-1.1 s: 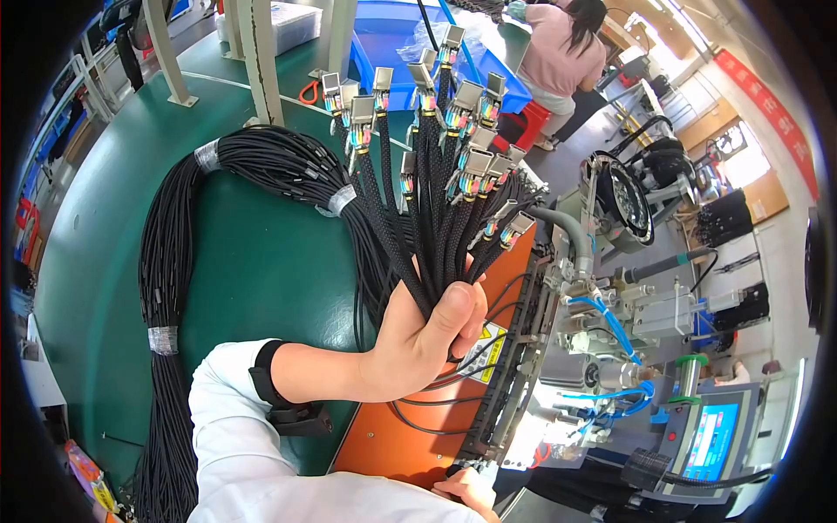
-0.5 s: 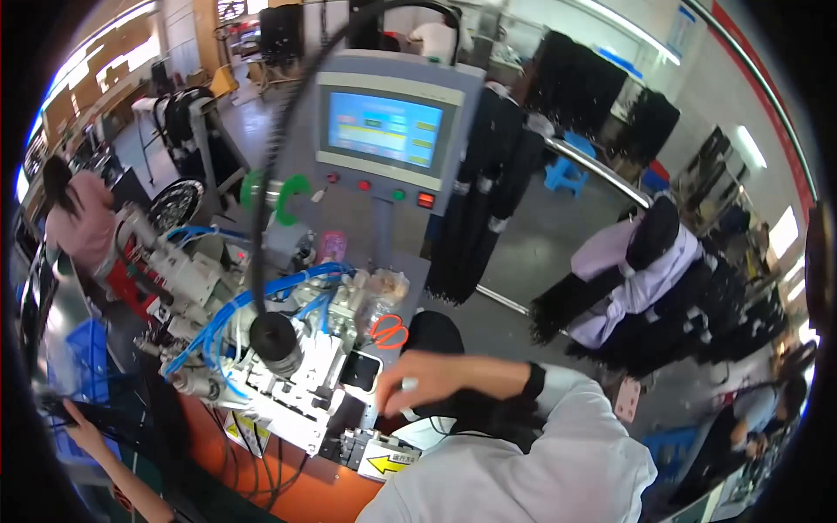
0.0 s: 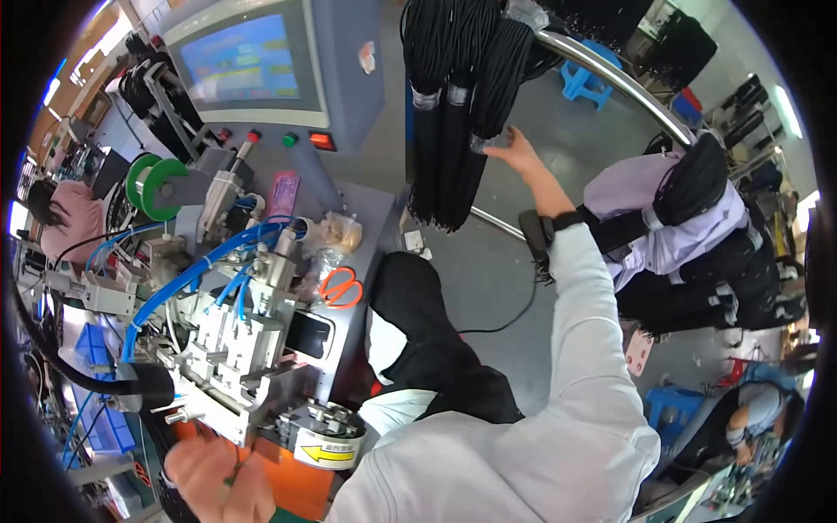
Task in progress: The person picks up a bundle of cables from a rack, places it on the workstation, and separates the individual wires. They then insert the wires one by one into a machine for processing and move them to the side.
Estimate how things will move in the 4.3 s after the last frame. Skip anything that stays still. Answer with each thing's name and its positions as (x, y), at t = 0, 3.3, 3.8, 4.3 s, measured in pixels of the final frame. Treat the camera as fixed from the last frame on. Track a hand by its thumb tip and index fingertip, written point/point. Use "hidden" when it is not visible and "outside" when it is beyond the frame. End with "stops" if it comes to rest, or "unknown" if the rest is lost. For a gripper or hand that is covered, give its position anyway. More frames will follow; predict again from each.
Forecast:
black cable bundle with colored wire ends: (494, 111) hidden hidden (160, 469)

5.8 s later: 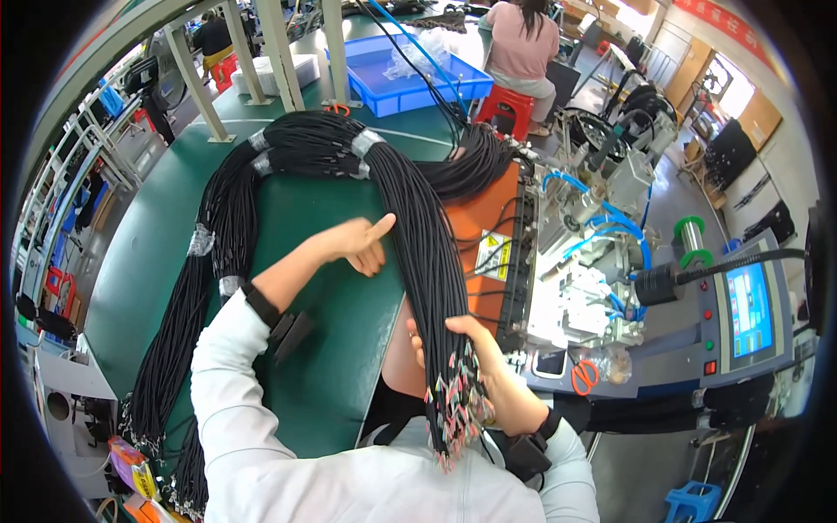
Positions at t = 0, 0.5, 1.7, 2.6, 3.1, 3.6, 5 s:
black cable bundle with colored wire ends: (375, 154) (381, 189) (399, 214) (445, 257) (451, 259) (438, 261) (402, 212)
left hand: (393, 226)/(370, 264) (419, 253)/(424, 262) (471, 343)/(497, 334) (509, 375)/(519, 362) (519, 370)/(520, 360) (510, 377)/(508, 367) (521, 272)/(517, 284)
right hand: (448, 320)/(415, 324) (418, 315)/(401, 305) (517, 369)/(497, 363) (520, 382)/(526, 370) (536, 368)/(525, 362) (532, 368)/(525, 365) (494, 378)/(496, 376)

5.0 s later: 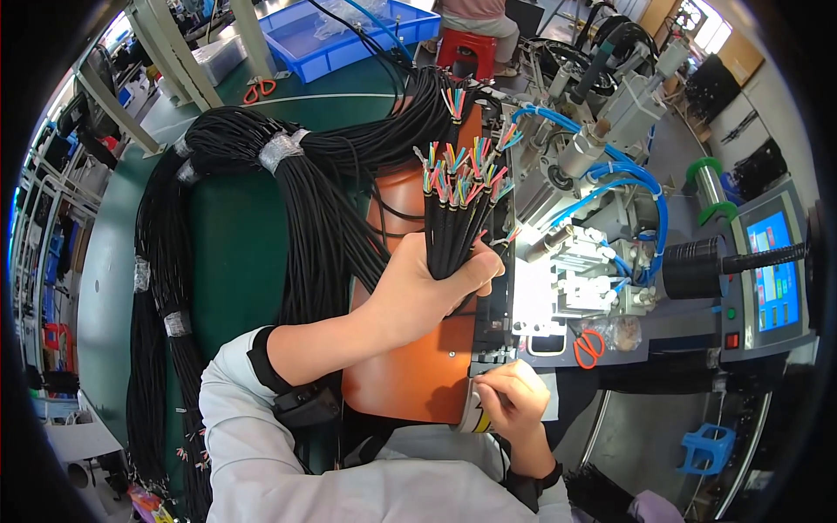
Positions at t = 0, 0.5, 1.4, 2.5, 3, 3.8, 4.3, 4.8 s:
black cable bundle with colored wire ends: (314, 203) (317, 199) (393, 250) (396, 252) (399, 255) (386, 255) (372, 249) (365, 250)
left hand: (495, 260)/(492, 275) (495, 263)/(492, 276) (508, 379)/(510, 366) (501, 381)/(506, 362) (499, 390)/(511, 366) (500, 387)/(509, 371) (485, 379)/(510, 360) (480, 378)/(503, 359)
right hand: (480, 382)/(481, 381) (481, 380)/(481, 377) (526, 368)/(523, 361) (513, 373)/(522, 364) (517, 376)/(524, 365) (521, 383)/(532, 374) (530, 366)/(534, 363) (518, 361)/(523, 363)

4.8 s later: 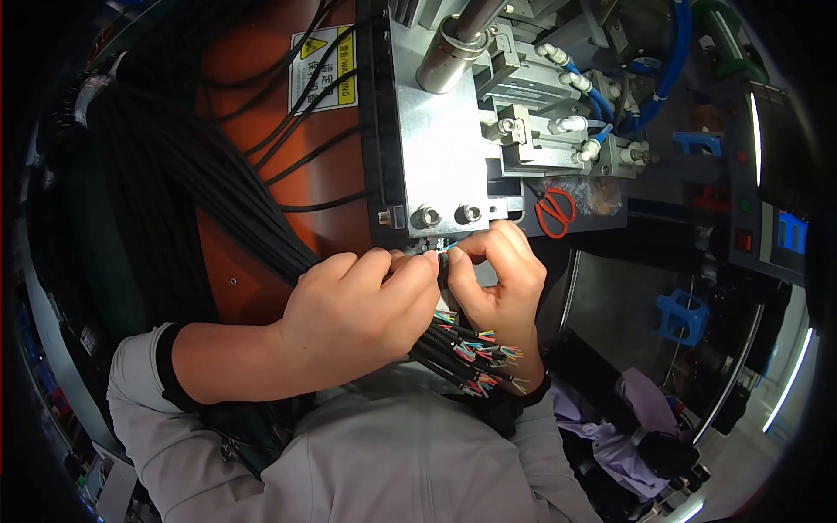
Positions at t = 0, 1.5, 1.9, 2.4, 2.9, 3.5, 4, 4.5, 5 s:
black cable bundle with colored wire ends: (177, 163) (171, 172) (170, 166) (164, 151) (172, 157) (178, 164) (177, 169) (174, 166) (171, 165)
left hand: (398, 292)/(427, 259) (389, 276)/(406, 251) (375, 276)/(393, 248) (419, 311)/(445, 272) (417, 300)/(424, 270) (413, 302)/(438, 265) (412, 298)/(441, 266) (409, 287)/(441, 264) (401, 280)/(415, 255)
right hand: (455, 252)/(463, 255) (449, 239)/(458, 236) (453, 260)/(463, 250) (449, 298)/(469, 283) (432, 285)/(458, 266) (454, 276)/(471, 272) (451, 278)/(470, 273) (460, 255)/(468, 252) (449, 245)/(458, 250)

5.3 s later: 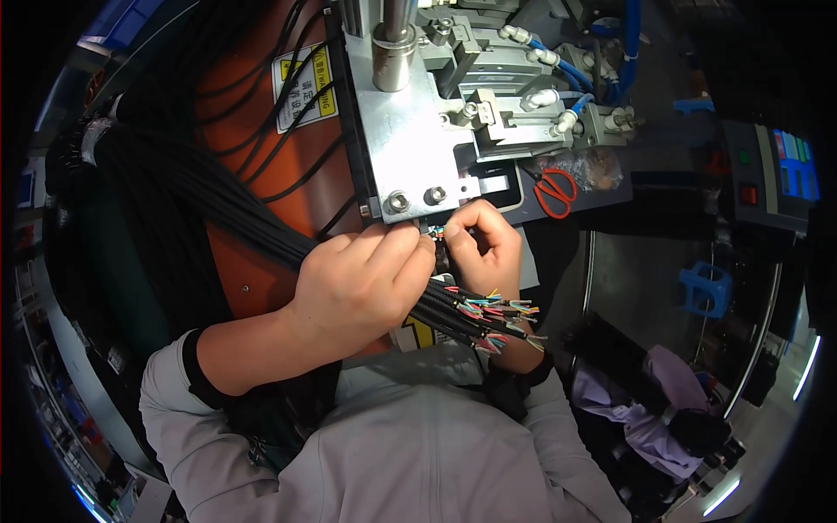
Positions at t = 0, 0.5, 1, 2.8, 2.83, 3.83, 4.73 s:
left hand: (404, 266)/(416, 242) (386, 260)/(390, 249) (416, 292)/(421, 259) (404, 289)/(411, 259) (402, 289)/(410, 258) (402, 273)/(428, 242) (404, 262)/(414, 239)
right hand: (443, 229)/(448, 230) (439, 258)/(446, 245) (488, 269)/(501, 247) (438, 267)/(461, 249) (441, 263)/(465, 249) (449, 235)/(455, 239) (444, 225)/(451, 233)

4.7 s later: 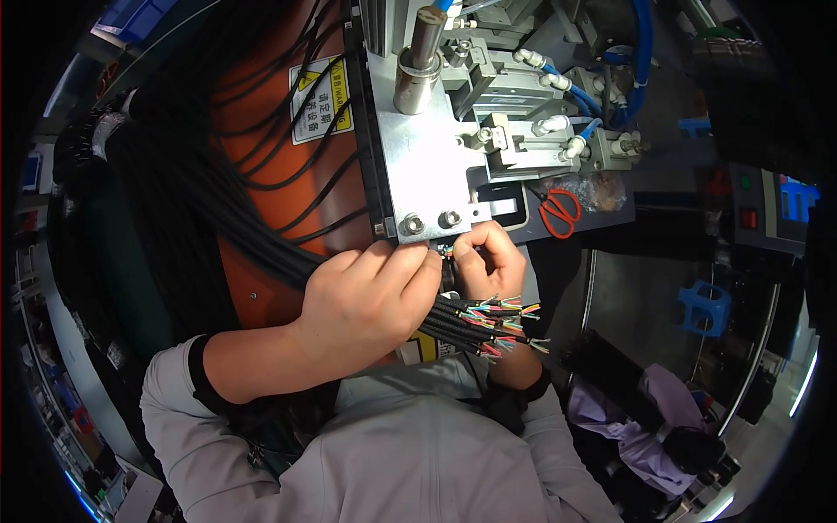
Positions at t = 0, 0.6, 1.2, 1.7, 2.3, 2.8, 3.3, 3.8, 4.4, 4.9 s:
left hand: (412, 278)/(423, 256) (401, 305)/(415, 282) (425, 300)/(432, 277) (416, 318)/(429, 289) (424, 312)/(440, 281) (437, 320)/(425, 292) (431, 336)/(434, 307) (411, 303)/(424, 290) (410, 286)/(425, 263) (410, 284)/(425, 258)
right hand: (452, 243)/(457, 251) (478, 326)/(484, 316) (459, 307)/(470, 278) (458, 329)/(465, 298) (455, 320)/(489, 294) (449, 304)/(486, 268) (454, 305)/(479, 287) (464, 282)/(479, 273) (454, 250)/(463, 252) (449, 248)/(455, 251)

